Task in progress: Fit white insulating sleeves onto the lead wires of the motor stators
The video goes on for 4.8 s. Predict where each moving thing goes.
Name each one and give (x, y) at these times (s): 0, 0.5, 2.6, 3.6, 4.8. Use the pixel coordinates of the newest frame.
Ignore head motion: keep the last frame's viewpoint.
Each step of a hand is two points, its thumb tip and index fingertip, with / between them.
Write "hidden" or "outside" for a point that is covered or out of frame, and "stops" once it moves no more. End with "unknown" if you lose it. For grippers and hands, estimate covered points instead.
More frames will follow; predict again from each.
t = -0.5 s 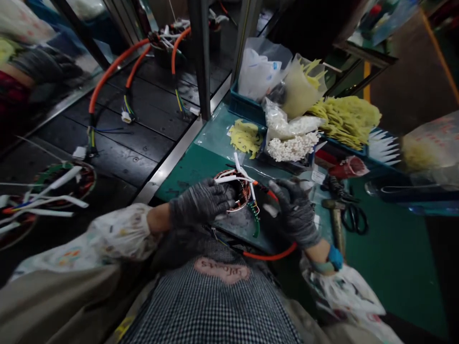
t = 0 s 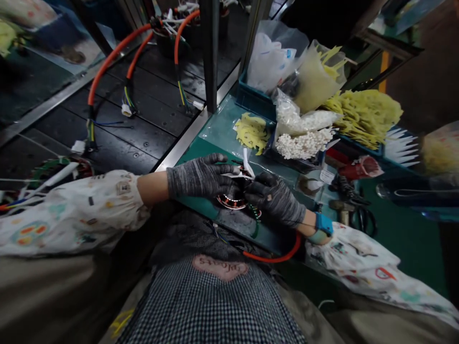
motor stator with orange cable: (234, 189) (233, 184) (238, 187) (233, 187) (244, 208)
left hand: (225, 187)/(234, 195) (258, 207)/(269, 209) (231, 161)/(238, 152) (213, 178)/(219, 170) (236, 221)/(252, 189)
right hand: (246, 197)/(241, 199) (262, 194)/(261, 185) (282, 183)/(265, 176) (224, 195)/(219, 188) (244, 216)/(243, 202)

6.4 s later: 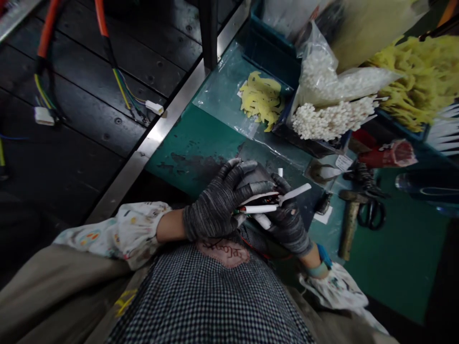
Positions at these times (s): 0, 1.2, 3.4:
motor stator with orange cable: (257, 199) (228, 166) (230, 166)
left hand: (243, 210)/(273, 188) (218, 182)/(234, 180) (230, 189)/(230, 182)
right hand: (255, 210)/(253, 198) (322, 137)/(327, 130) (241, 207)/(234, 200)

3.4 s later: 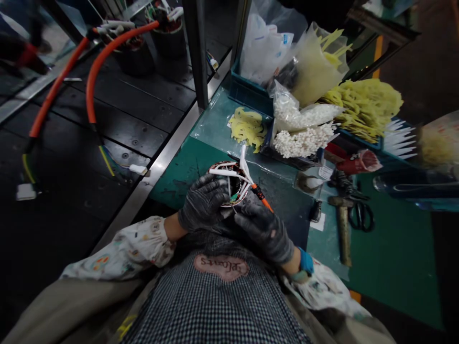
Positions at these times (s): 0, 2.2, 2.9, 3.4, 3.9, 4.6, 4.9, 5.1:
thin white cable tie: hidden hidden hidden hidden (234, 223) (237, 205) (232, 209) (232, 209)
left hand: (231, 207)/(230, 200) (209, 195)/(224, 200) (223, 204)/(220, 199) (228, 207)/(221, 204) (230, 210)/(228, 199) (227, 210)/(226, 205) (226, 208)/(222, 205) (227, 209)/(222, 205)
right hand: (243, 222)/(236, 216) (232, 178)/(225, 170) (285, 151)/(285, 148) (272, 217)/(269, 220) (238, 253)/(227, 245) (233, 190)/(226, 189) (231, 198)/(228, 195) (231, 198)/(228, 196)

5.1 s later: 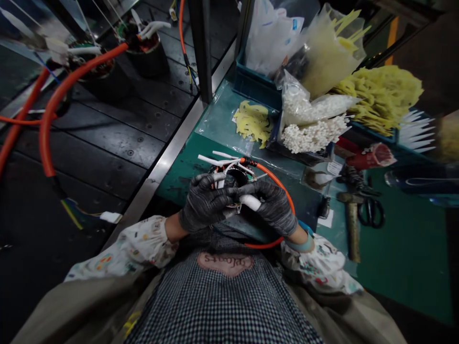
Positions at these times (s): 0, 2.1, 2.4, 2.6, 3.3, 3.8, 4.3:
motor stator with orange cable: (235, 184) (235, 185) (236, 174) (236, 175) (233, 201) (259, 198) (269, 190)
small white squeeze bottle: (323, 179) (319, 173) (321, 197) (265, 219) (253, 226) (276, 222) (284, 204)
thin white cable tie: (239, 205) (234, 210) (227, 192) (229, 206) (240, 241) (257, 237) (268, 227)
left hand: (233, 206)/(228, 201) (237, 175)/(233, 160) (239, 162)/(237, 152) (237, 170)/(238, 153) (228, 213)/(237, 188) (268, 194)/(273, 179) (287, 173)/(274, 174)
right hand: (238, 195)/(235, 192) (317, 171)/(319, 174) (317, 196)/(315, 193) (262, 220)/(264, 206) (245, 225)/(243, 215) (267, 220)/(267, 205) (275, 200)/(279, 194)

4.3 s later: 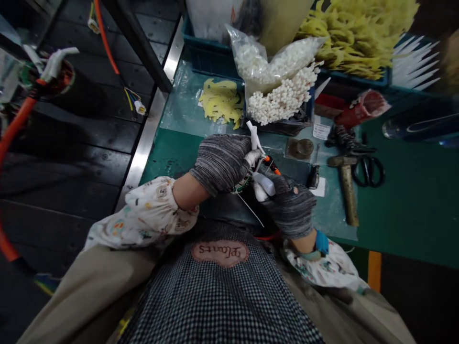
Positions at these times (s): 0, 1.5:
motor stator with orange cable: (245, 172) (228, 179)
small white squeeze bottle: (264, 183) (307, 134)
left hand: (259, 150)/(249, 154) (225, 178)/(220, 154)
right hand: (254, 181)/(259, 174) (310, 137)/(312, 125)

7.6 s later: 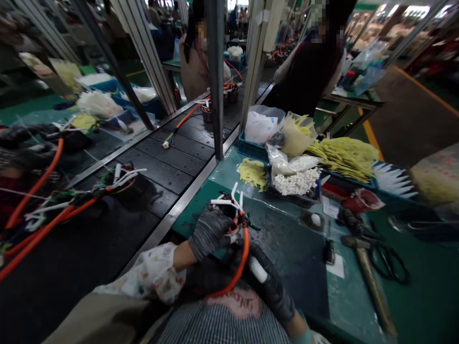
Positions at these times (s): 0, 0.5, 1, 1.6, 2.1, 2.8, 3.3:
motor stator with orange cable: (228, 222) (237, 236) (237, 235) (237, 234) (239, 233) (245, 230) (239, 227)
left hand: (237, 231)/(232, 228) (219, 245)/(231, 252) (220, 232)/(229, 244) (257, 239)/(265, 215) (265, 223)/(267, 218) (264, 241)/(276, 244) (271, 264)/(276, 247)

